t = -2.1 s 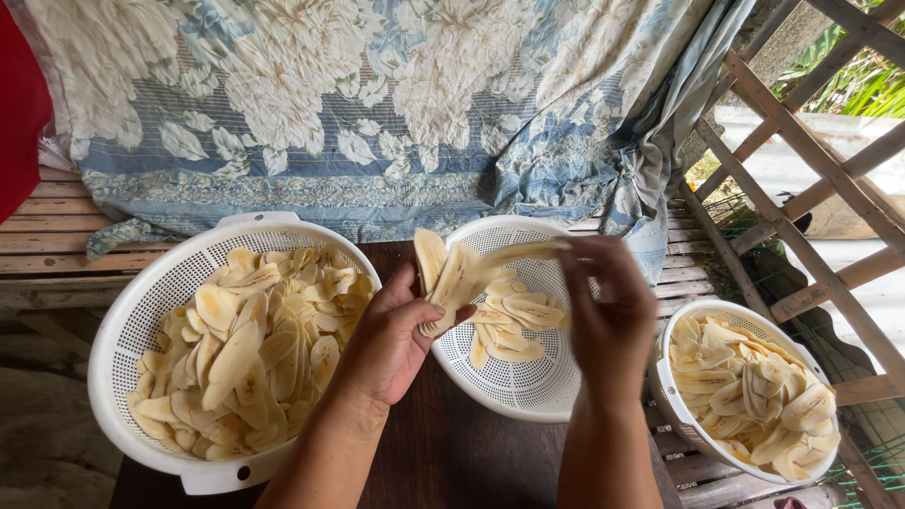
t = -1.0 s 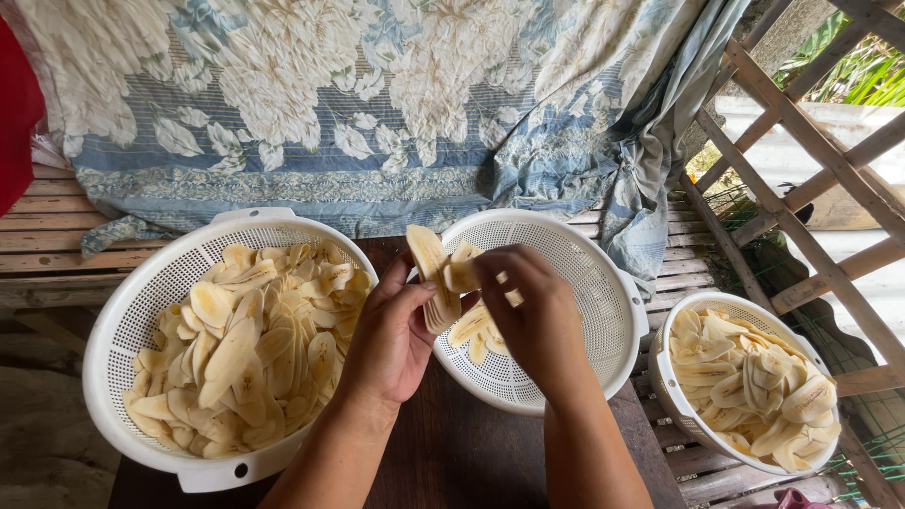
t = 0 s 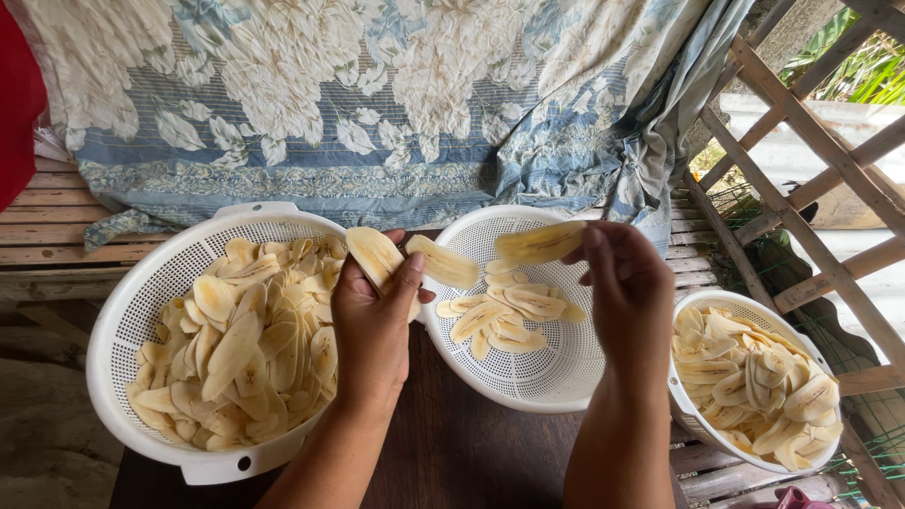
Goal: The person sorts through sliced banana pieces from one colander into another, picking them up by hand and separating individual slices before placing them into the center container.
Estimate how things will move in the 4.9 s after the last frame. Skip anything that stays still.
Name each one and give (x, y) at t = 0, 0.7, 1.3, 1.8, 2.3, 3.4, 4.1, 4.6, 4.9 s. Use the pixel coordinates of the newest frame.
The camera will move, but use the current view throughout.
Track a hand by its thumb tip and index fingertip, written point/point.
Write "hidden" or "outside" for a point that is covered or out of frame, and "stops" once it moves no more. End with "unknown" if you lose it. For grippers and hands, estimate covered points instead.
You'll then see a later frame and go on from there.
stack of banana slices: (378, 262) (429, 281) (449, 268) (452, 269) (449, 274) (477, 284) (431, 274) (480, 263) (476, 283)
left hand: (415, 259)/(405, 239) (414, 259)/(438, 240) (433, 270)/(443, 228) (433, 273)/(450, 236) (432, 274)/(447, 235) (488, 306)/(490, 263) (414, 266)/(426, 239) (468, 285)/(468, 254) (460, 284)/(467, 252)
right hand: (588, 236)/(575, 232) (532, 278)/(521, 263) (460, 318)/(452, 290) (466, 330)/(453, 292) (511, 261)/(505, 251) (499, 281)/(508, 235) (538, 271)/(541, 239) (477, 282)/(492, 250) (486, 276)/(495, 244)

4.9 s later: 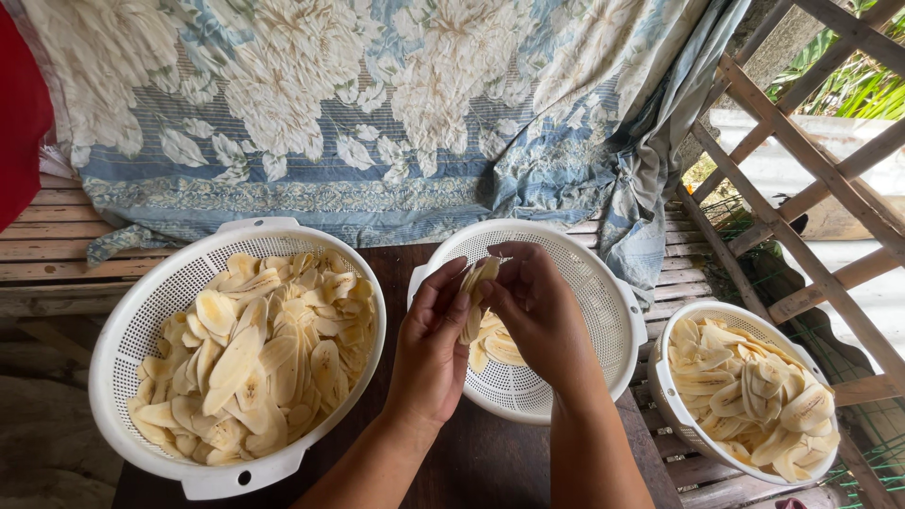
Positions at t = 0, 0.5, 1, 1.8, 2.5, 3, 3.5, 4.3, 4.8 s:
stack of banana slices: (475, 294) (417, 279) (446, 276) (428, 273) (451, 264) (451, 272) (448, 273) (457, 283) (483, 304)
left hand: (459, 295)/(466, 264) (399, 280)/(396, 246) (421, 290)/(421, 245) (410, 285)/(408, 241) (435, 290)/(427, 238) (434, 288)/(430, 240) (439, 311)/(420, 237) (445, 319)/(452, 250) (463, 324)/(462, 250)
right hand: (484, 287)/(492, 256) (544, 269)/(559, 249) (452, 326)/(439, 301) (546, 254)/(547, 249) (454, 320)/(451, 282) (508, 272)/(500, 256) (462, 323)/(457, 281) (572, 251)/(570, 238) (515, 286)/(506, 270)

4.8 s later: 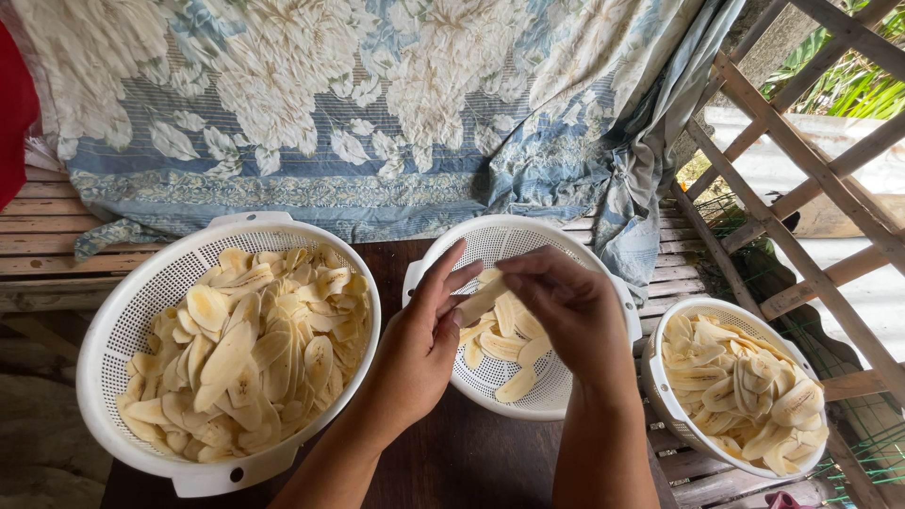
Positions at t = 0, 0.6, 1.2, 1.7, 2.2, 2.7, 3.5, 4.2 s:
clump of banana slices: hidden hidden hidden hidden (275, 295) (383, 247) (409, 255) (437, 279)
left hand: (459, 320)/(459, 245) (475, 319)/(442, 244) (314, 332)/(329, 331) (278, 347)/(291, 351) (264, 312)/(281, 280) (343, 209)/(369, 215) (431, 273)/(434, 242) (447, 286)/(452, 265)
right hand: (512, 282)/(503, 266) (512, 291)/(507, 256) (561, 255)/(549, 250) (557, 257)/(549, 247) (551, 263)/(541, 252) (433, 325)/(449, 246) (459, 291)/(458, 261) (479, 287)/(472, 264)

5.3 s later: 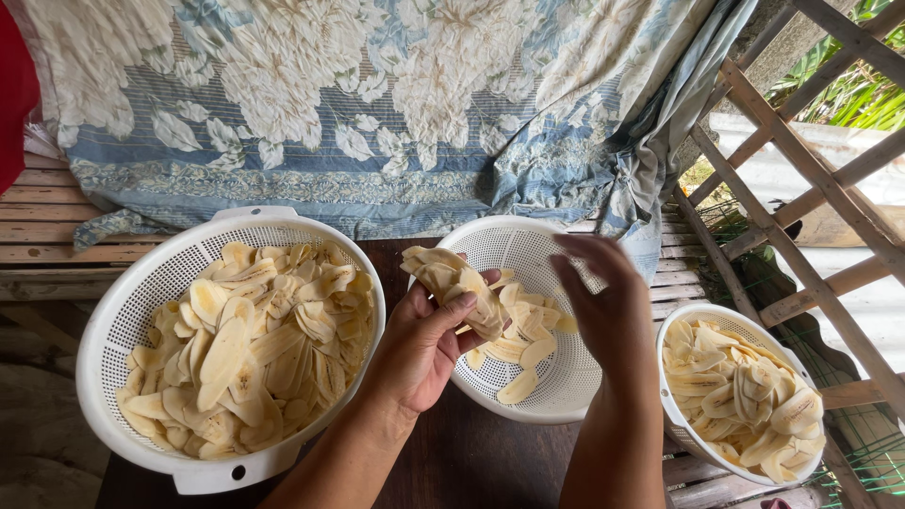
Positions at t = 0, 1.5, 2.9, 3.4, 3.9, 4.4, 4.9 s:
clump of banana slices: (454, 286) (440, 279) (436, 277) (419, 274) (421, 275) (442, 285) (413, 265)
left hand: (467, 295)/(469, 265) (448, 284)/(457, 256) (467, 304)/(453, 259) (453, 299)/(435, 251) (458, 305)/(440, 253) (448, 287)/(459, 264) (421, 278)/(422, 239)
right hand: (553, 263)/(558, 239) (532, 269)/(522, 249) (521, 278)/(522, 264) (549, 270)/(546, 242) (524, 275)/(514, 251) (512, 287)/(504, 259) (484, 300)/(482, 288)

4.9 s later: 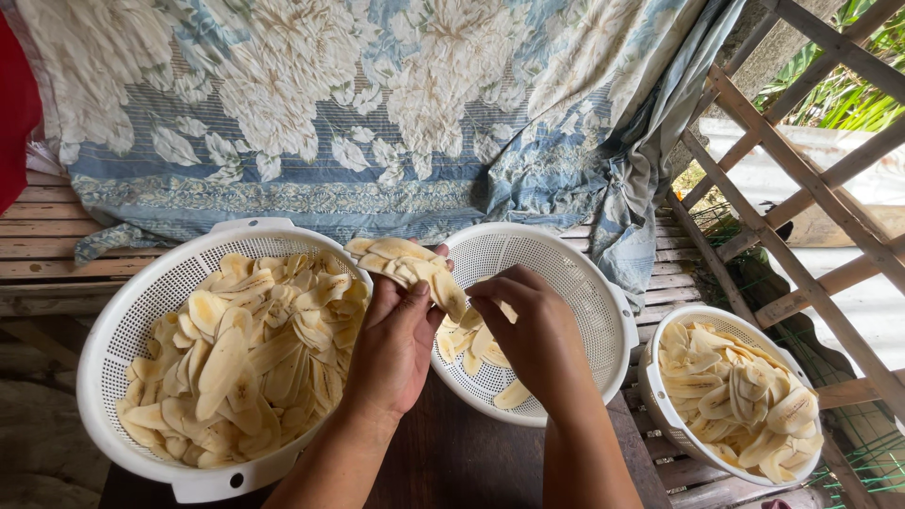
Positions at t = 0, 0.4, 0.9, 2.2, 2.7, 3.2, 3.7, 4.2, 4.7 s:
left hand: (417, 282)/(418, 245) (428, 284)/(427, 247) (435, 289)/(436, 257) (428, 279)/(419, 253) (434, 284)/(444, 267) (432, 287)/(451, 275) (410, 276)/(424, 251) (421, 280)/(434, 246) (432, 287)/(445, 250)
right hand: (480, 304)/(477, 292) (458, 303)/(465, 277) (467, 303)/(464, 270) (535, 270)/(522, 257) (453, 311)/(455, 278) (461, 310)/(461, 265) (526, 272)/(523, 255) (452, 306)/(456, 288) (453, 305)/(463, 295)

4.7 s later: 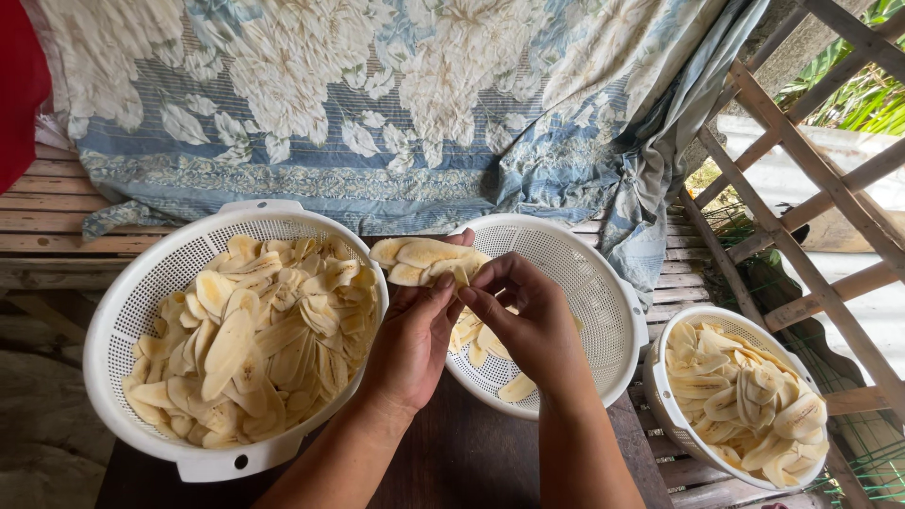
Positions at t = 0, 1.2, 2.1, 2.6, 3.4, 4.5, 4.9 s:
clump of banana slices: (427, 262) (435, 261) (420, 261) (442, 266) (433, 266) (464, 271) (447, 269)
left hand: (442, 278)/(457, 241) (437, 274)/(468, 250) (414, 267)/(433, 241) (449, 286)/(469, 264) (420, 271)/(451, 249) (471, 306)/(468, 249) (440, 277)/(464, 251)
right hand: (463, 297)/(473, 287) (470, 299)/(469, 275) (545, 263)/(548, 246) (469, 297)/(469, 270) (467, 304)/(465, 277) (472, 294)/(475, 260) (520, 276)/(518, 247)

